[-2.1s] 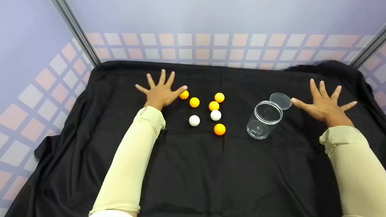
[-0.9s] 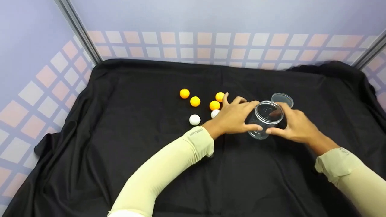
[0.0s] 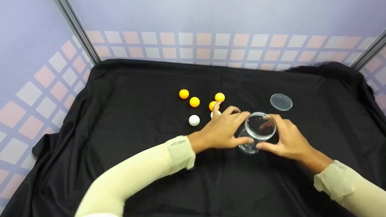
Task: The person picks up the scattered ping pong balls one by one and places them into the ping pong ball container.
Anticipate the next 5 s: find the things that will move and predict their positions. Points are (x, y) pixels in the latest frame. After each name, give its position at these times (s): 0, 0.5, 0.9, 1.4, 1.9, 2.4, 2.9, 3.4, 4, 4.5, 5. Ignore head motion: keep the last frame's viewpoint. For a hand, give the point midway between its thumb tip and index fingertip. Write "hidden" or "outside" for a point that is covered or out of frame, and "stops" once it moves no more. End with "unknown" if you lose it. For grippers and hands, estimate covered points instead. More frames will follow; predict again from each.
clear plastic jar: (256, 133) (243, 154) (242, 158) stops
white ping pong ball: (194, 121) (194, 121) (194, 121) (194, 121) (194, 121) (194, 121) (194, 121) (195, 120) (202, 119) (215, 127) (231, 139)
left hand: (249, 126) (235, 148) (233, 152) (228, 149) (206, 119) (196, 114) (194, 118) (194, 118) (201, 117) (215, 124) (230, 138)
right hand: (257, 129) (244, 151) (242, 155) stops

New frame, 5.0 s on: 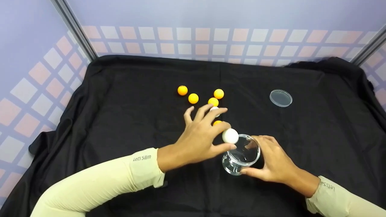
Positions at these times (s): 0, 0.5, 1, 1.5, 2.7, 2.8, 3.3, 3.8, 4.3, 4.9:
white ping pong ball: (230, 136) (245, 149) (247, 152) (243, 157) stops
left hand: (229, 135) (243, 149) (245, 150) (246, 149) (233, 117) (230, 115) (221, 115) (219, 121) stops

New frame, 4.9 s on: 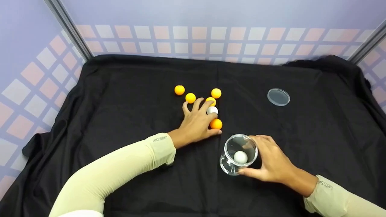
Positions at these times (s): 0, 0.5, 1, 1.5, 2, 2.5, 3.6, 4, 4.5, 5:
orange ping pong ball: (216, 124) (217, 122) (222, 119) (231, 124) (238, 138) (239, 146) (227, 159) stops
left hand: (216, 123) (217, 120) (222, 118) (231, 123) (238, 138) (239, 145) (238, 146) (239, 145) (231, 127) (212, 101)

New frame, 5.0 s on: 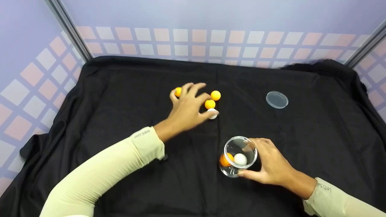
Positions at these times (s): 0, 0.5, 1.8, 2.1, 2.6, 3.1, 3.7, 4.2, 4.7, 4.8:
orange ping pong ball: (179, 92) (179, 92) (179, 92) (179, 91) (180, 90) (183, 89) (211, 106) (231, 128) (242, 147) (243, 151)
left hand: (211, 103) (187, 86) (180, 88) (179, 89) (179, 88) (183, 87) (210, 104) (230, 126) (241, 146) (244, 149)

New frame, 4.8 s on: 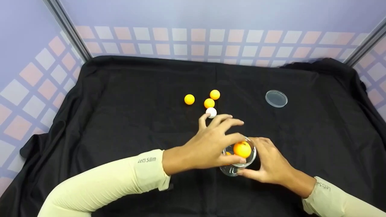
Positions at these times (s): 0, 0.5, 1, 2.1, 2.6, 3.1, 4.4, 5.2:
orange ping pong ball: (242, 150) (242, 152) (240, 153) (233, 150) stops
left hand: (243, 148) (243, 151) (243, 150) (233, 124) (207, 94) (194, 90) (189, 97) (196, 94)

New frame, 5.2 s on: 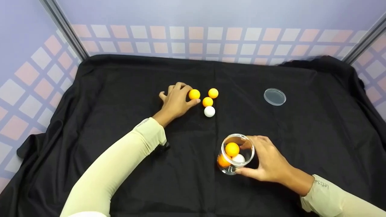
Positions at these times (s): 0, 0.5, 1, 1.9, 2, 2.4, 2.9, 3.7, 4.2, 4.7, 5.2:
orange ping pong ball: (194, 95) (217, 105) (234, 127) (242, 149) (242, 150) (240, 152) (234, 164) stops
left hand: (194, 93) (217, 103) (234, 127) (240, 148) (240, 149) (241, 149) (241, 150) (240, 144) (231, 107) (223, 85) (216, 83)

